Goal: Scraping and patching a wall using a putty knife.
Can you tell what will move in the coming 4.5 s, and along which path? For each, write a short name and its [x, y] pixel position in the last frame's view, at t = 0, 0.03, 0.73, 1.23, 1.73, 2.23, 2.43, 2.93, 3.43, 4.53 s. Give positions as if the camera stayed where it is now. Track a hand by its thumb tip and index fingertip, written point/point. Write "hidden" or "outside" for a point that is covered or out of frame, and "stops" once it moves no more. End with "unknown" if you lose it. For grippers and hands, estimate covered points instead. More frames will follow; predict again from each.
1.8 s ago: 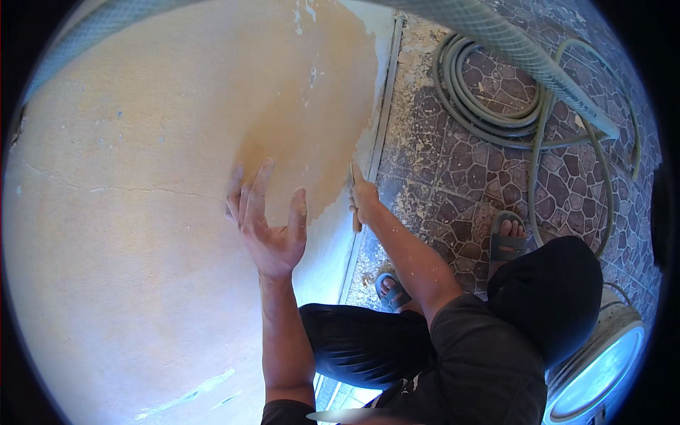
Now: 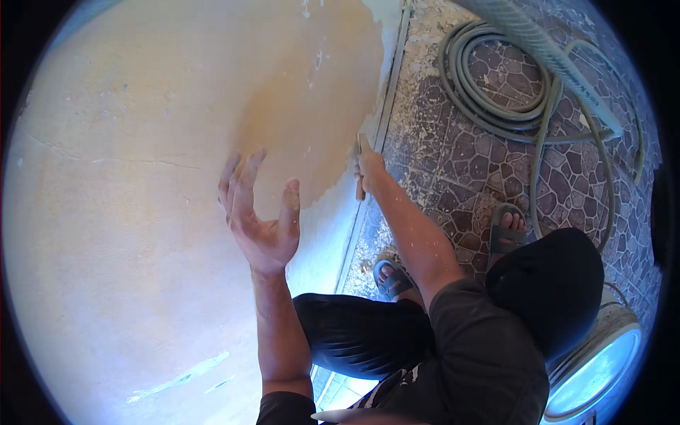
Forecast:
putty knife with wooden handle: [358, 167] [359, 172] [367, 150] [355, 176] [361, 165] [353, 181] [353, 177] [361, 166] [351, 185] [357, 181]
left hand: [287, 183]/[262, 154] [287, 184]/[262, 155] [279, 185]/[257, 158] [265, 170]/[251, 150] [265, 169]/[251, 151] [268, 169]/[250, 149] [273, 173]/[253, 151] [272, 171]/[252, 147] [269, 173]/[247, 150] [281, 168]/[257, 143]
right hand: [356, 141]/[357, 165] [355, 143]/[357, 167] [365, 123]/[364, 145] [356, 139]/[355, 161] [359, 134]/[358, 157] [353, 146]/[354, 170] [356, 144]/[354, 167] [360, 136]/[358, 158] [351, 147]/[351, 171] [354, 145]/[351, 170]

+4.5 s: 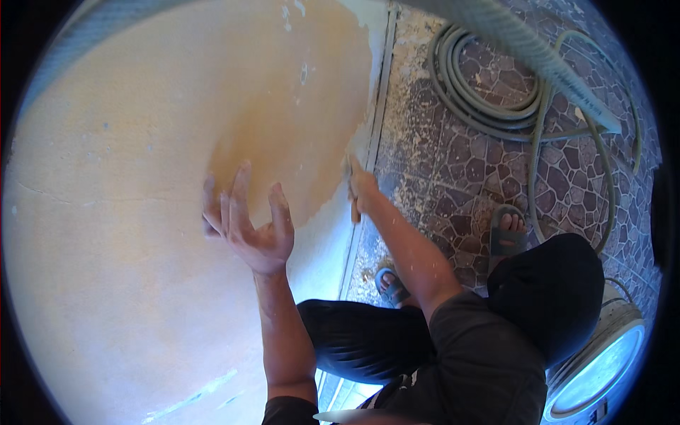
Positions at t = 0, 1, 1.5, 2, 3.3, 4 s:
putty knife with wooden handle: [352, 190] [345, 205] [344, 208] [342, 220] [342, 217] [344, 206]
right hand: [346, 154]/[345, 179] [344, 170]/[344, 198] [342, 172]/[343, 202] [339, 182]/[339, 210] [342, 180]/[342, 206] [343, 176]/[344, 205]

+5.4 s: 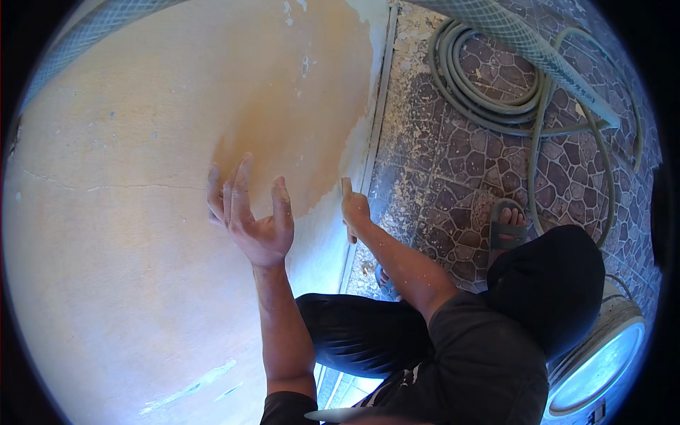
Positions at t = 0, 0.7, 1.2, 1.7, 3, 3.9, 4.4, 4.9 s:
putty knife with wooden handle: [346, 210] [342, 213] [348, 189] [344, 183] [355, 153] [355, 156] [361, 150] [361, 138]
left hand: [274, 183]/[246, 157] [272, 181]/[248, 157] [272, 179]/[249, 154] [273, 183]/[248, 158] [279, 174]/[254, 149] [275, 159]/[260, 144] [272, 151]/[265, 143] [275, 151]/[267, 142]
right hand: [343, 175]/[343, 205] [340, 179]/[339, 209] [345, 149]/[341, 181] [346, 147]/[342, 176] [356, 120]/[350, 144] [357, 122]/[352, 144] [360, 115]/[358, 141] [359, 107]/[355, 136]

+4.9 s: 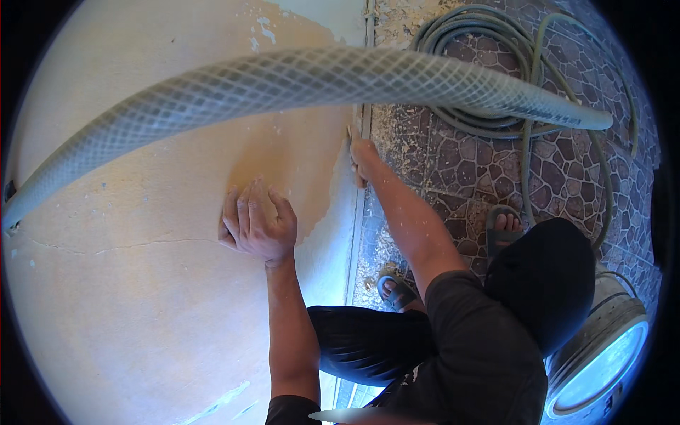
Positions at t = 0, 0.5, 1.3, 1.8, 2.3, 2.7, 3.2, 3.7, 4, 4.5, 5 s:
left hand: [267, 188]/[258, 181] [269, 184]/[260, 178] [262, 188]/[251, 178] [271, 202]/[262, 190] [271, 196]/[262, 189] [270, 194]/[262, 185] [272, 193]/[261, 184] [281, 185]/[271, 180] [272, 192]/[263, 184] [285, 188]/[276, 178] [276, 189]/[266, 181]
right hand: [349, 128]/[348, 156] [345, 137]/[346, 166] [353, 142]/[351, 164] [349, 158]/[360, 149] [357, 168]/[353, 142] [353, 174]/[349, 147] [349, 176]/[347, 149] [357, 153]/[355, 138] [345, 153]/[345, 143] [363, 163]/[361, 145] [353, 171]/[349, 150]

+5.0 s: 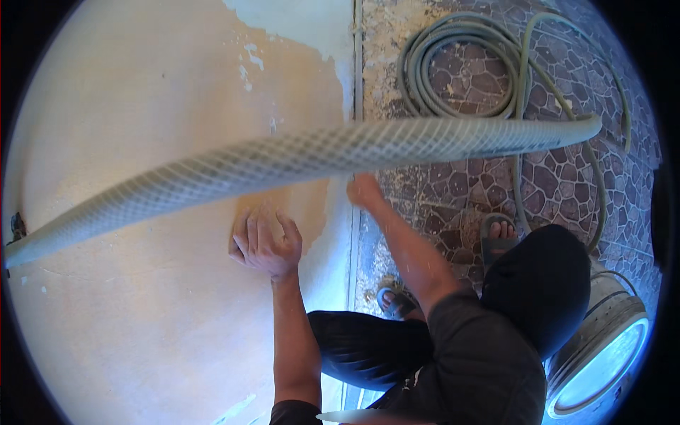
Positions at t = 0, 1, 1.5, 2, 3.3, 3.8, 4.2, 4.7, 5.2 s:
putty knife with wooden handle: [354, 177] hidden hidden [347, 159] [358, 119] [355, 139] [367, 130] [348, 167] [355, 214]
left hand: [279, 208]/[268, 201] [289, 204]/[279, 196] [288, 204]/[280, 195] [289, 205]/[277, 198] [295, 206]/[285, 196] [299, 204]/[284, 200] [297, 206]/[285, 201] [307, 197]/[292, 194] [294, 202]/[283, 192]
right hand: [355, 183]/[350, 162] [364, 174]/[363, 149] [355, 156]/[355, 143] [343, 169]/[343, 166] [350, 163]/[354, 146] [356, 150]/[359, 137] [355, 148]/[353, 137] [365, 172]/[365, 164] [350, 226]/[349, 201]

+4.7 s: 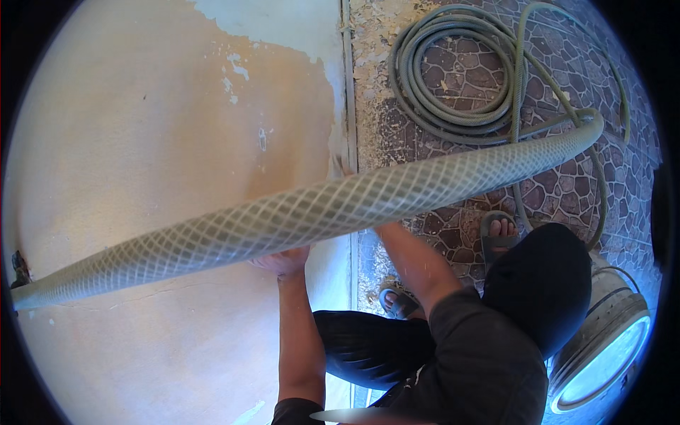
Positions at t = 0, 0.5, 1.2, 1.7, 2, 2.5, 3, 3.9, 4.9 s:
putty knife with wooden handle: [342, 169] [352, 216] [343, 209] [344, 172] [329, 212] [330, 190] [343, 130] [345, 128] [341, 103]
left hand: [301, 207]/[287, 205] [288, 212]/[277, 203] [282, 237]/[270, 224] [270, 244]/[260, 234] [268, 237]/[261, 229] [266, 236]/[259, 229] [266, 233]/[261, 226] [268, 231]/[263, 228] [273, 228]/[267, 226]
right hand: [360, 173]/[359, 165] [348, 229]/[346, 204] [344, 224]/[343, 190] [341, 194]/[342, 161] [333, 223]/[331, 190] [327, 189]/[330, 170] [352, 148]/[356, 134] [351, 141]/[348, 131] [349, 113]/[345, 102]

